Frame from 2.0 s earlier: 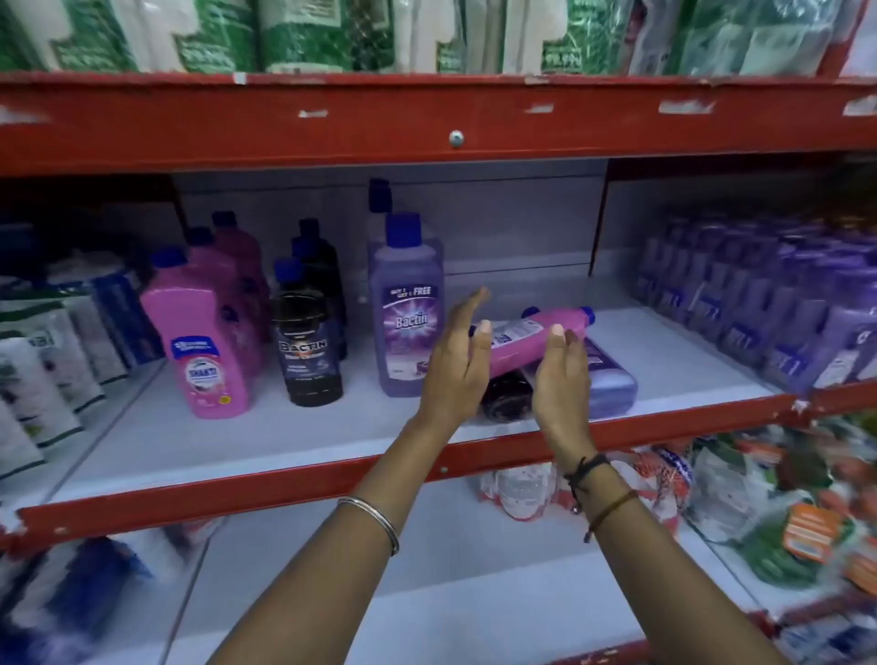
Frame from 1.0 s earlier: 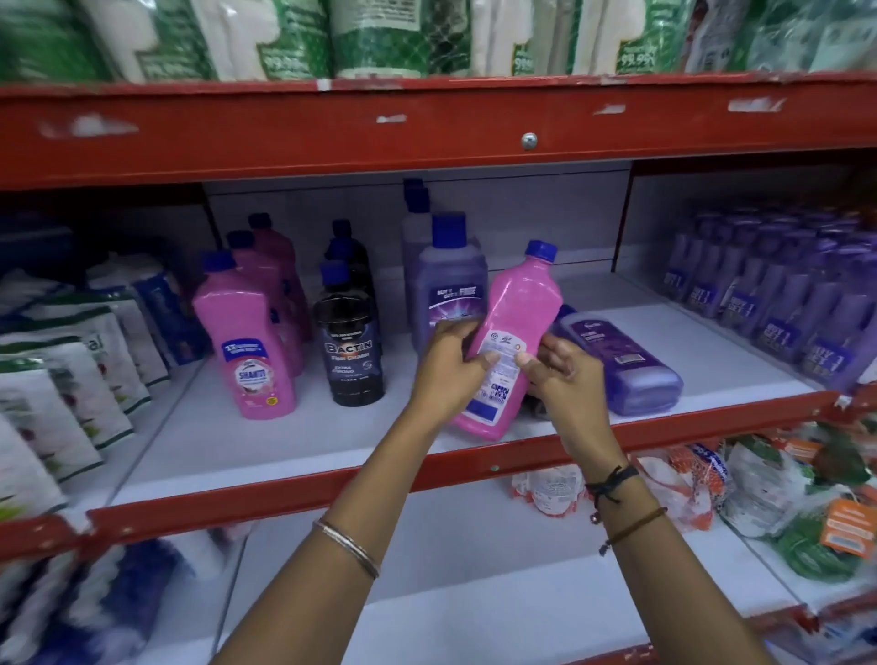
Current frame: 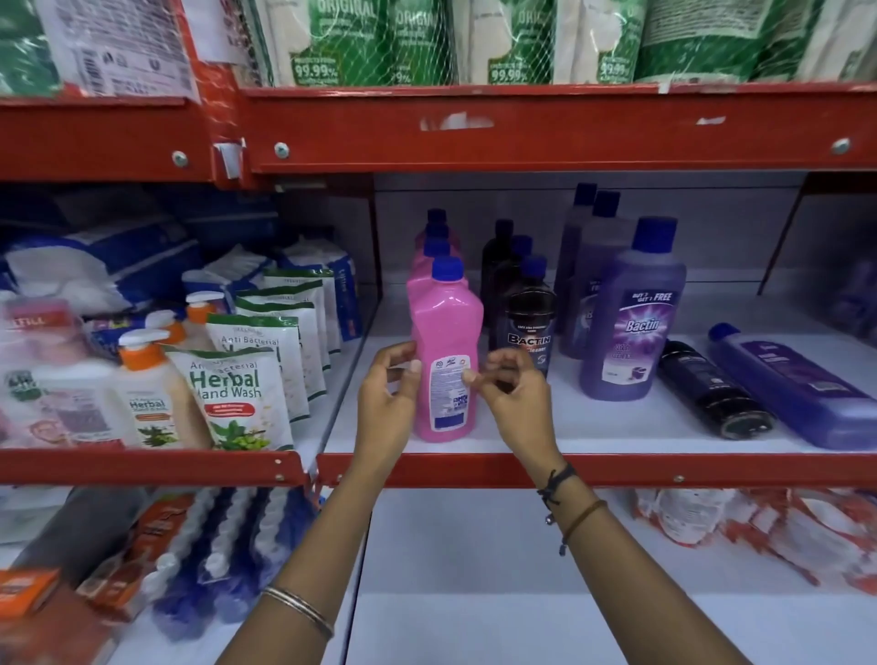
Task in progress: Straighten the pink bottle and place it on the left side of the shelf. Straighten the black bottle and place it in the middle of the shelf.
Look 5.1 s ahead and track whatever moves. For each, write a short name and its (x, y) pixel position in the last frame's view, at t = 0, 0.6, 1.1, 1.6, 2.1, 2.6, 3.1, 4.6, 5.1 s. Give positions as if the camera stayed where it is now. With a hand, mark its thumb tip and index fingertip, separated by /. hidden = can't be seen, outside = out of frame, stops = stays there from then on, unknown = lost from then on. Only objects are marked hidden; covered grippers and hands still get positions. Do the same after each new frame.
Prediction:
black bottle with blue cap: (711, 389) (711, 389) (711, 389) (711, 389) (706, 384) (739, 362) (617, 353) (539, 366) (540, 367)
left hand: (419, 360)/(419, 345) (436, 384)/(422, 343) (421, 376)/(400, 345) (610, 377)/(608, 345) (698, 381)/(677, 380) (730, 390)/(703, 341) (591, 393)/(586, 337) (521, 408)/(509, 354) (694, 394)/(692, 364)
right hand: (464, 373)/(482, 360) (452, 397)/(462, 365) (462, 383)/(459, 364) (644, 377)/(636, 362) (735, 382)/(731, 390) (749, 379)/(740, 362) (627, 378)/(640, 345) (563, 378)/(554, 360) (723, 364)/(718, 354)

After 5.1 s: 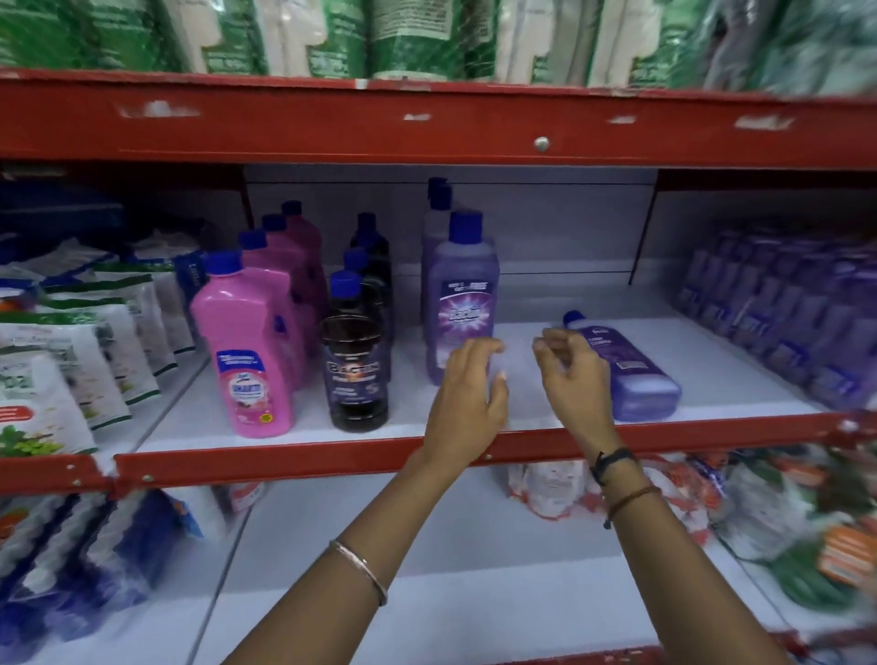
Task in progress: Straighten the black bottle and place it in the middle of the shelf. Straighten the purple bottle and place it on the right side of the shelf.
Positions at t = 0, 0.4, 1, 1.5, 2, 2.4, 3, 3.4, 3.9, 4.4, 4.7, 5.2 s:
black bottle with blue cap: (354, 357) (354, 357) (354, 357) (354, 357) (354, 357) (354, 357) (354, 357) (354, 357) (354, 357) (371, 361) stops
purple bottle with blue cap: (621, 366) (623, 367) (623, 328) (520, 334) (492, 336) (486, 337) (483, 332) (492, 336) (501, 338) stops
left hand: (502, 376)/(503, 347) (607, 363)/(591, 355) (617, 349)/(603, 318) (502, 375)/(483, 330) (452, 380)/(464, 351) (502, 392)/(448, 332) (452, 361)/(444, 321) (464, 381)/(448, 332) (320, 367)/(321, 325) (309, 367)/(326, 323) (305, 388)/(324, 340) (189, 360)/(222, 329)
right hand: (539, 347)/(540, 338) (646, 353)/(654, 369) (648, 347)/(649, 332) (545, 373)/(558, 346) (519, 373)/(510, 361) (499, 364)/(495, 355) (558, 350)/(520, 342) (572, 364)/(531, 355) (460, 368)/(425, 343) (425, 360)/(404, 341) (415, 371)/(405, 346) (281, 373)/(298, 343)

